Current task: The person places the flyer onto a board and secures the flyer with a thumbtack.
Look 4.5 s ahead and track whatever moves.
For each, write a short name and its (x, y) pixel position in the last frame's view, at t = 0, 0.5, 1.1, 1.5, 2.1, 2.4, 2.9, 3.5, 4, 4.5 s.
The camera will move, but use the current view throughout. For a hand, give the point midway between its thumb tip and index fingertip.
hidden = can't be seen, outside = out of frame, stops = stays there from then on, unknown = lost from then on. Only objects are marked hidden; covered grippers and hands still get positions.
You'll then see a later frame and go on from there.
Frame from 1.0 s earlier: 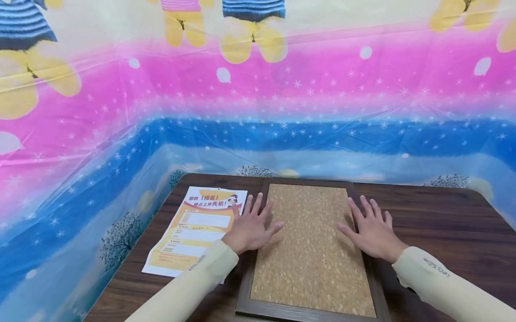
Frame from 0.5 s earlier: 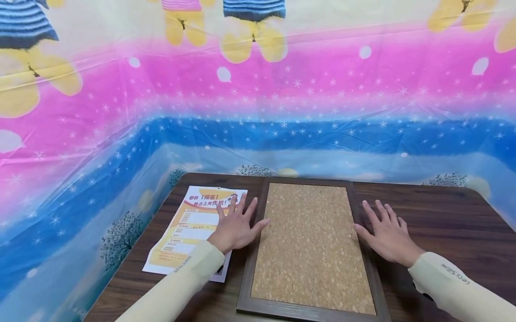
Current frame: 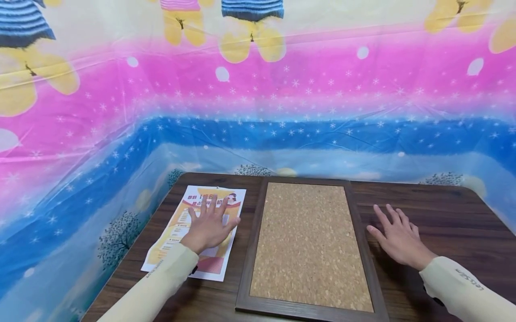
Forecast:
orange and white printed flyer: (195, 231) (195, 231) (195, 231) (195, 231) (195, 231) (199, 231) (198, 229) (201, 228) (204, 214) (215, 208)
small metal thumbtack: (217, 188) (217, 188) (217, 188) (217, 188) (217, 188) (217, 188) (214, 188) (219, 187) (221, 169) (232, 159)
left hand: (229, 206) (204, 209) (174, 218) (169, 222) (172, 233) (173, 235) (166, 237) (164, 221) (163, 209) (172, 204)
right hand: (362, 213) (369, 221) (372, 236) (374, 238) (376, 239) (377, 239) (377, 239) (378, 230) (374, 224) (375, 217)

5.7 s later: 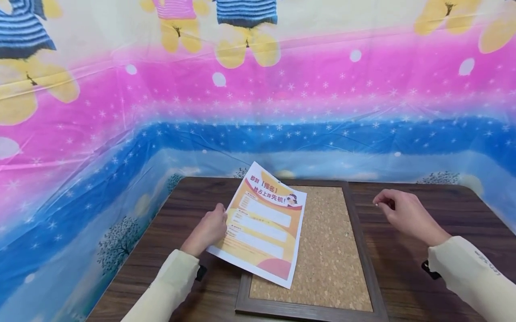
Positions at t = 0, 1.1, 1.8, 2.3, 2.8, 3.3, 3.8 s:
orange and white printed flyer: (260, 224) (297, 237) (305, 235) stops
small metal thumbtack: (280, 182) (303, 190) stops
left hand: (223, 210) (253, 226) (260, 231) (261, 233) stops
right hand: (366, 204) (332, 190) (310, 187) (299, 187) (296, 189) stops

